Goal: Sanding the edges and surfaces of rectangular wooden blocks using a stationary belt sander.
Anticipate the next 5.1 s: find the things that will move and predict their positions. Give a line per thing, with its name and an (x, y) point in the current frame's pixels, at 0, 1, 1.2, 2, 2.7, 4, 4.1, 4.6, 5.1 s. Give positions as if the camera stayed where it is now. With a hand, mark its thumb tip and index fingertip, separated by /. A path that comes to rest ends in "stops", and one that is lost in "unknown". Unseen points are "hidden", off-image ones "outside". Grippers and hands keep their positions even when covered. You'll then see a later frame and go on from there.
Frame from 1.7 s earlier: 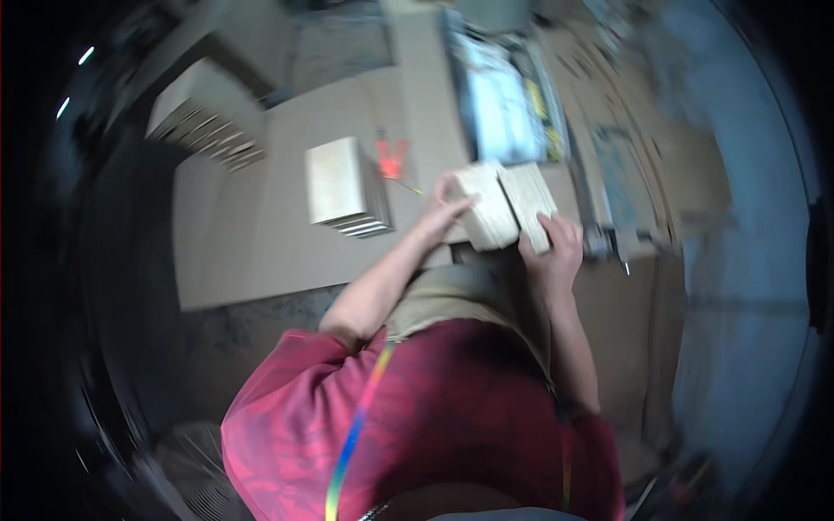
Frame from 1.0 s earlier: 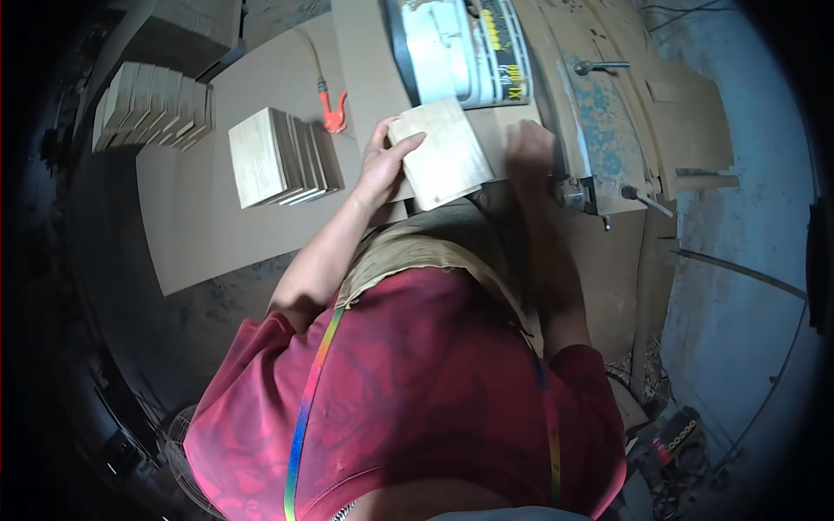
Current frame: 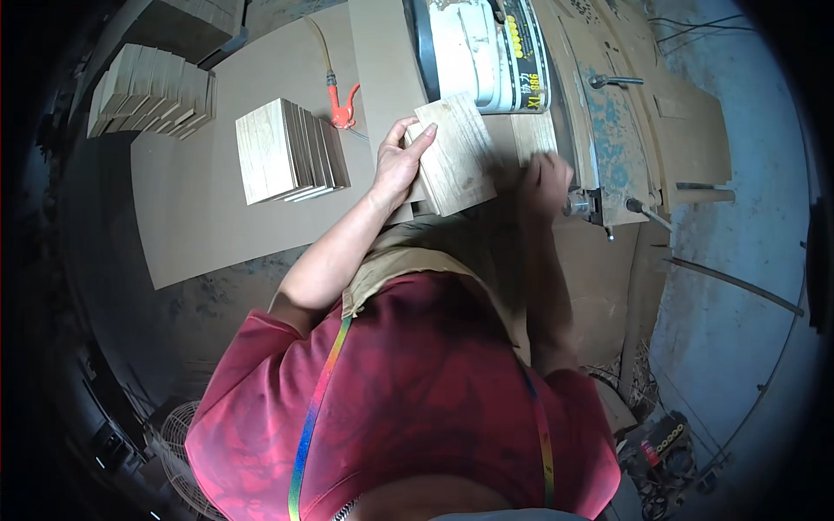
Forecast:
right hand: (526, 158)/(537, 144) (498, 151)/(513, 125) (464, 189)/(479, 156) (512, 131)/(533, 114) (514, 159)/(532, 145) (447, 177)/(466, 148) (447, 184)/(465, 153) (517, 141)/(532, 128) (485, 199)/(510, 171)

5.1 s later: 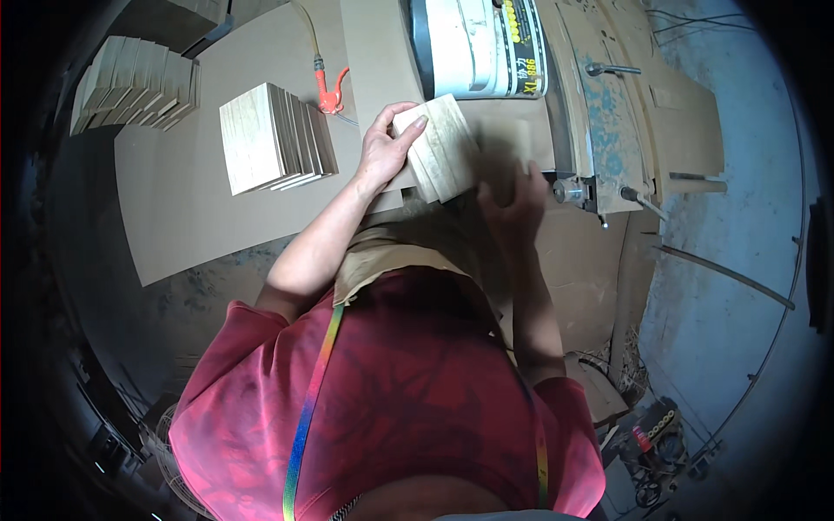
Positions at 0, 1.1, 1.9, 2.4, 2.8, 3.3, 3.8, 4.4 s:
stack of pale wooden blocks: (439, 148) (437, 152) (433, 150) (422, 153) (433, 151) (430, 154) (432, 151) (437, 150)
pale wooden block: hidden hidden hidden (478, 145) (522, 112) hidden hidden hidden
left hand: (422, 125)/(415, 107) (413, 140)/(411, 111) (407, 136)/(406, 108) (405, 150)/(401, 110) (421, 143)/(413, 111) (415, 138)/(409, 115) stops
right hand: (479, 185)/(505, 157) (489, 177)/(506, 155) (427, 181)/(446, 149) (474, 185)/(493, 157) (502, 114)/(524, 101) (504, 173)/(531, 151) (428, 176)/(449, 138) (496, 120)/(515, 105)

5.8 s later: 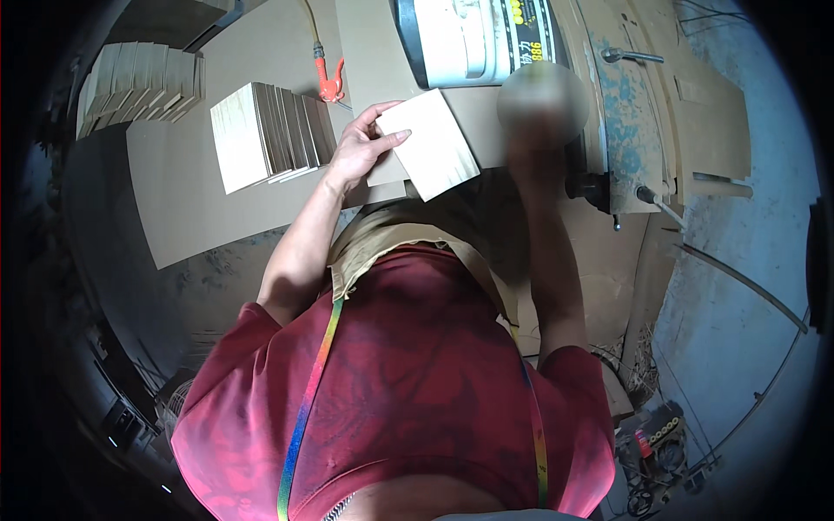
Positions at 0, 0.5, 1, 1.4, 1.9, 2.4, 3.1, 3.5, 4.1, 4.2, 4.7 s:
right hand: (516, 124)/(537, 105) (486, 175)/(520, 148) (450, 143)/(468, 111) (518, 151)/(538, 130) (420, 177)/(440, 144) (511, 143)/(529, 121) (514, 99)/(528, 86) (457, 168)/(482, 139) (447, 153)/(466, 124) (432, 171)/(458, 138) (513, 106)/(531, 91)

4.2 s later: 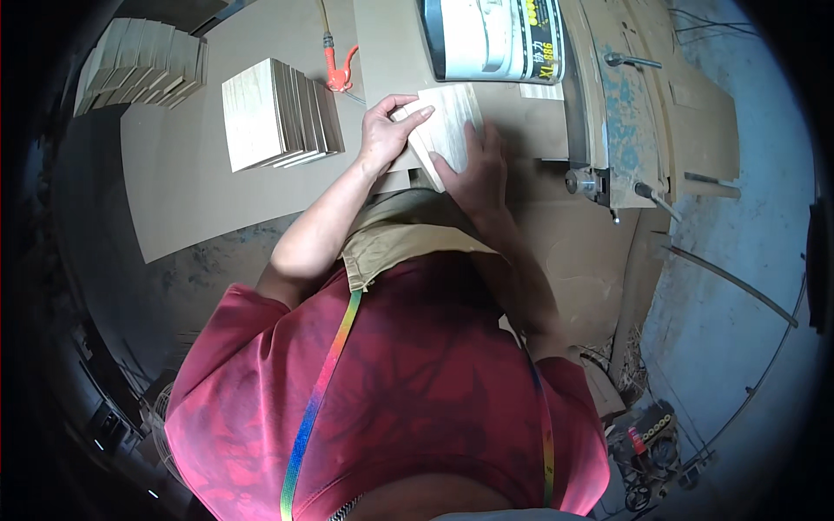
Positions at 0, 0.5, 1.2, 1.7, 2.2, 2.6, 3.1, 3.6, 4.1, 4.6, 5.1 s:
pale wooden block: hidden hidden (530, 137) (538, 116) hidden hidden hidden hidden hidden hidden hidden
left hand: (426, 117)/(419, 102) (420, 123)/(412, 104) (424, 119)/(412, 102) (432, 120)/(411, 105) (430, 117)/(411, 107) (424, 116)/(410, 102) (419, 118)/(411, 98) (413, 127)/(410, 107) (428, 111)/(420, 94) (415, 110)/(418, 100) (423, 118)/(416, 103)
right hand: (441, 162)/(467, 130) (518, 103)/(537, 90) (510, 165)/(531, 148) (522, 125)/(538, 108) (522, 94)/(536, 81) (475, 159)/(500, 136) (506, 103)/(525, 87) (519, 150)/(541, 135) (449, 153)/(466, 126) (483, 168)/(505, 147) (519, 121)/(537, 107)

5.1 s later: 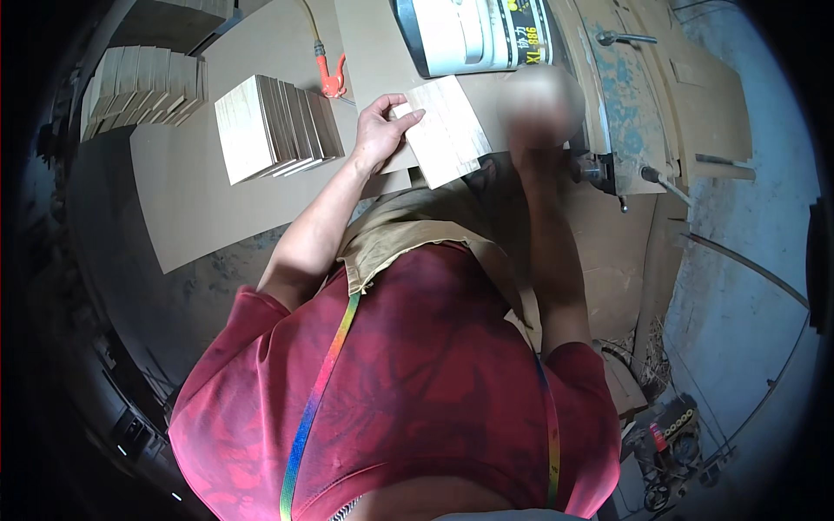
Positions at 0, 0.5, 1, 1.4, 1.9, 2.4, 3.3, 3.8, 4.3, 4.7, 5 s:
stack of pale wooden blocks: (442, 132) (444, 130) (439, 136) (444, 131) (434, 138) (426, 141) (432, 126) (439, 131) (456, 144) stops
left hand: (416, 116)/(409, 102) (421, 117)/(411, 107) (414, 118)/(414, 106) (417, 115)/(413, 103) (409, 122)/(407, 115) (411, 119)/(407, 112) (406, 101)/(411, 98) (411, 115)/(409, 106) (425, 116)/(418, 117) (448, 129)/(437, 118) (441, 173)/(434, 173)
right hand: (515, 111)/(532, 95) (515, 81)/(526, 70) (509, 154)/(524, 138) (493, 100)/(508, 78) (519, 128)/(536, 109) (457, 166)/(474, 137) (427, 159)/(441, 128) (516, 110)/(530, 92) (468, 161)/(485, 133) (472, 163)/(488, 135) (474, 168)/(489, 140)

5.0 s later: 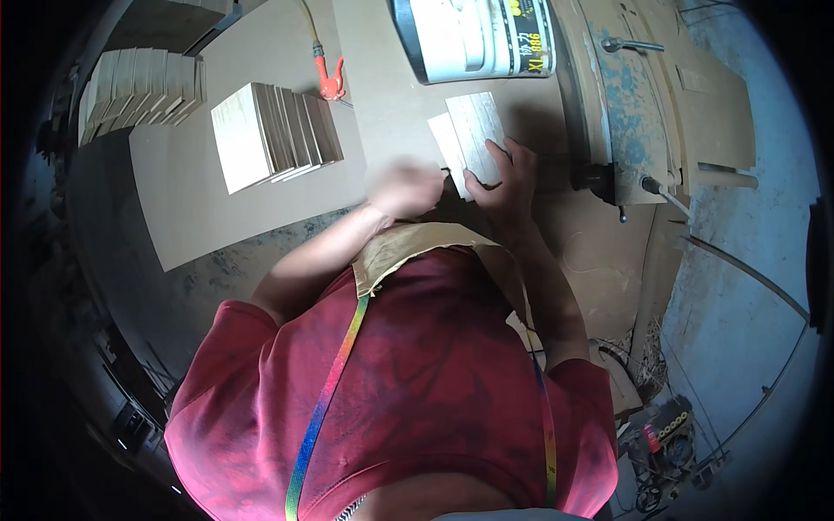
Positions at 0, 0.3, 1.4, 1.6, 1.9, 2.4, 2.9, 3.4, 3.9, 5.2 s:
stack of pale wooden blocks: (451, 154) (459, 161) (438, 145) (440, 146) (437, 147) (536, 122) hidden hidden hidden hidden
stack of pale wooden blocks: (248, 137) (248, 137) (248, 137) (248, 137) (248, 137) (248, 137) (248, 137) (269, 126) (267, 127) (412, 145)
pale wooden block: (478, 137) (517, 146) hidden hidden hidden hidden hidden hidden hidden hidden
pale wooden block: hidden hidden (481, 139) (539, 119) (533, 94) hidden hidden hidden hidden hidden
left hand: (440, 179)/(433, 178) (442, 179)/(443, 182) (422, 129)/(430, 136) (420, 133)/(424, 141) (416, 138)/(414, 150) (503, 129)/(502, 138) (392, 205)/(397, 202) (252, 123)/(274, 126) (252, 136)/(272, 141) (395, 158)/(407, 140)
right hand: (473, 175)/(489, 147) (497, 176)/(518, 151) (465, 165)/(483, 140) (522, 144)/(534, 131) (513, 96)/(529, 79) (515, 148)/(529, 131) (508, 117)/(522, 99) (271, 148)/(291, 121) (276, 147)/(291, 123) (462, 151)/(454, 128)

